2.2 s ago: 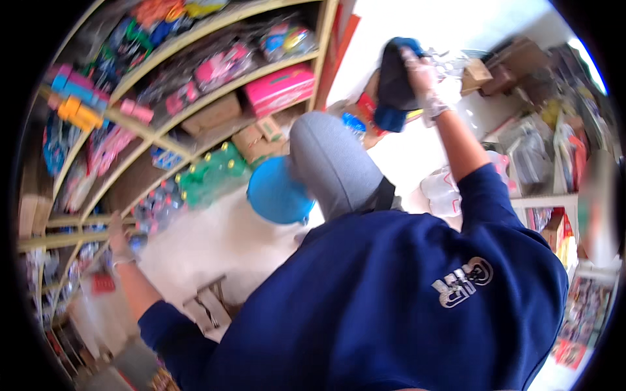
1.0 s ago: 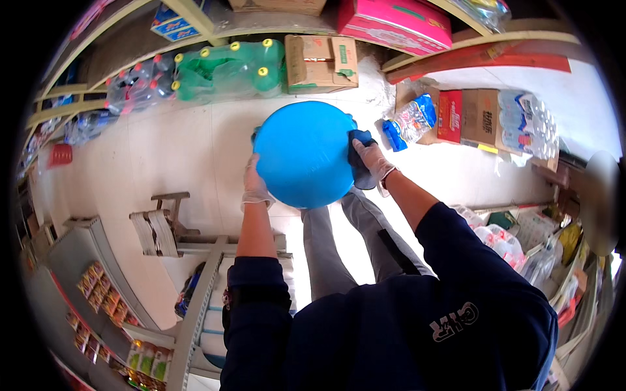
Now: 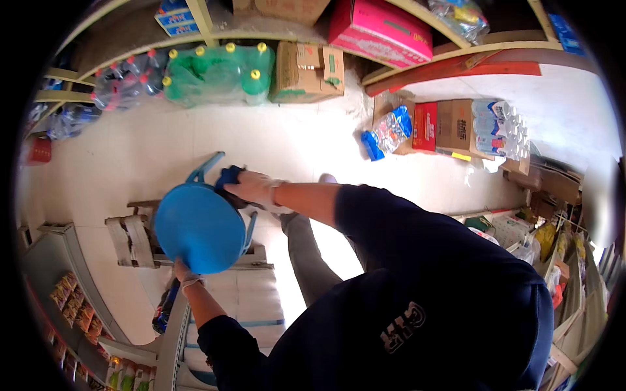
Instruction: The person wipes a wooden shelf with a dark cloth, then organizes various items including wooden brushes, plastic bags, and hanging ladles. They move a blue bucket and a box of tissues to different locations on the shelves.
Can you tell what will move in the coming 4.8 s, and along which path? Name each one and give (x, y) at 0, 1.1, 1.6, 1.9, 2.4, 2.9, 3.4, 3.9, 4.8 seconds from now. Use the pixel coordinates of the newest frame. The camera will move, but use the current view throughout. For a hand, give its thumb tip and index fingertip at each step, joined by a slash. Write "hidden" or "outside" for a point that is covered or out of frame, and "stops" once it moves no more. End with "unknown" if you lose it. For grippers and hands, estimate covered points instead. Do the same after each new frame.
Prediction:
dark grey and blue cloth: (231, 186) (506, 140) hidden (553, 69) (532, 44) (576, 91) hidden hidden hidden
round blue plastic stool: (200, 228) (198, 214) (198, 214) (198, 214) hidden hidden hidden hidden hidden
left hand: (178, 252)/(179, 249) (581, 79)/outside unknown
right hand: (227, 193)/(235, 191) (556, 86)/(519, 59) unknown

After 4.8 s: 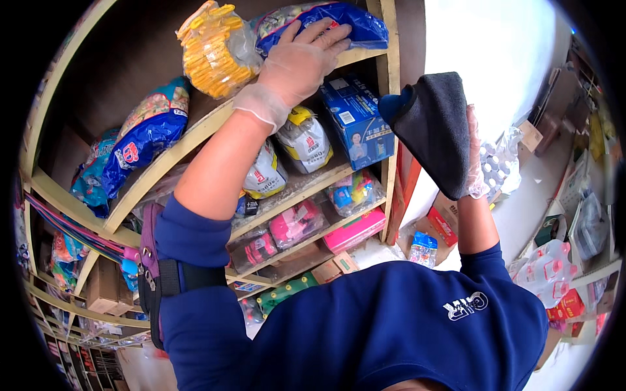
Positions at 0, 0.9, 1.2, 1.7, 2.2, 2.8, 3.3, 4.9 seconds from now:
dark grey and blue cloth: (434, 127) (331, 81) (358, 98) (433, 184) (398, 178) (411, 199) (415, 187) (385, 257)
blue battery box: (357, 120) (357, 120) (357, 120) (360, 120) (355, 119) (371, 130) (371, 132) (330, 289)
left hand: (329, 57)/(345, 42) (330, 170)/(332, 150) (339, 152)/(334, 149) (338, 128)/(337, 137) (335, 112)/(345, 125) (348, 135)/(355, 139) (350, 139)/(352, 135) (349, 308)/(338, 307)
right hand: (472, 106)/(433, 97) (321, 87)/(322, 78) (341, 103)/(343, 98) (421, 141)/(422, 143) (393, 121)/(375, 139) (408, 142)/(390, 154) (397, 143)/(386, 153) (353, 268)/(340, 271)

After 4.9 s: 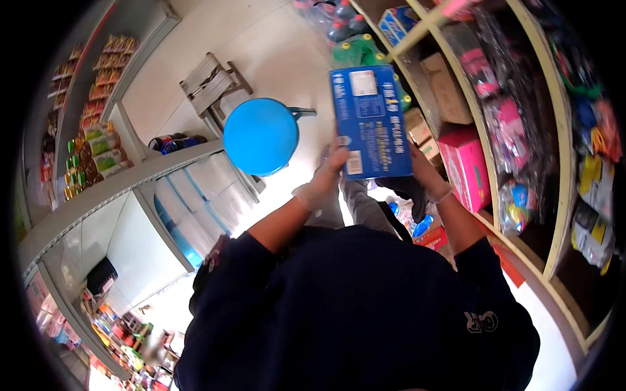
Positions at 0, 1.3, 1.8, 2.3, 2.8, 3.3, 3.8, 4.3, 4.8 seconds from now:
dark grey and blue cloth: (407, 192) (320, 156) (327, 117) (425, 157) (551, 209) (522, 206) (516, 188) (569, 121) (570, 139)
blue battery box: (370, 122) (258, 139) (241, 126) hidden hidden hidden hidden hidden hidden
white and yellow bag: (592, 238) (592, 238) (592, 238) (592, 238) (592, 238) (569, 123) (582, 137) hidden hidden
left hand: (343, 150)/(347, 131) (254, 154)/(250, 150) (227, 113)/(229, 107) (333, 31)/(350, 23) unknown
right hand: (397, 151)/(393, 133) (280, 133)/(285, 131) (313, 89)/(317, 102) (456, 155)/(444, 147) (581, 225)/(582, 215) (554, 198)/(545, 185) (571, 189)/(562, 161) unknown

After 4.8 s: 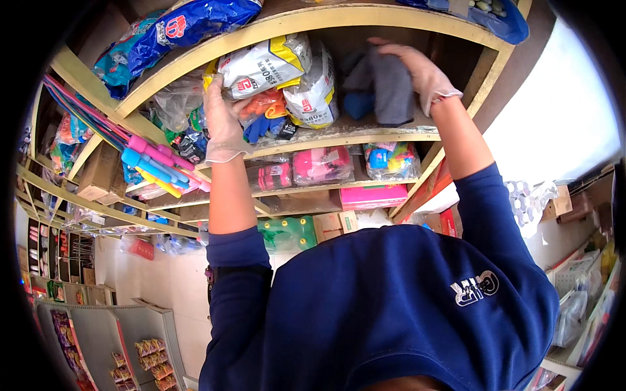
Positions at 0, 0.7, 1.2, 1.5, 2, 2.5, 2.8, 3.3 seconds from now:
dark grey and blue cloth: (379, 86) (371, 104) (367, 82) (409, 89) (408, 90) (419, 115) (413, 101) (418, 108)
left hand: (217, 76)/(223, 70) (323, 142)/(333, 138) (359, 136)/(376, 125) stops
right hand: (382, 49)/(370, 41) (361, 93)/(355, 78) (363, 81)/(361, 77) (402, 82)/(416, 81) (397, 86)/(417, 81) (399, 91)/(423, 88) (399, 76)/(418, 71) (407, 83)/(417, 80)

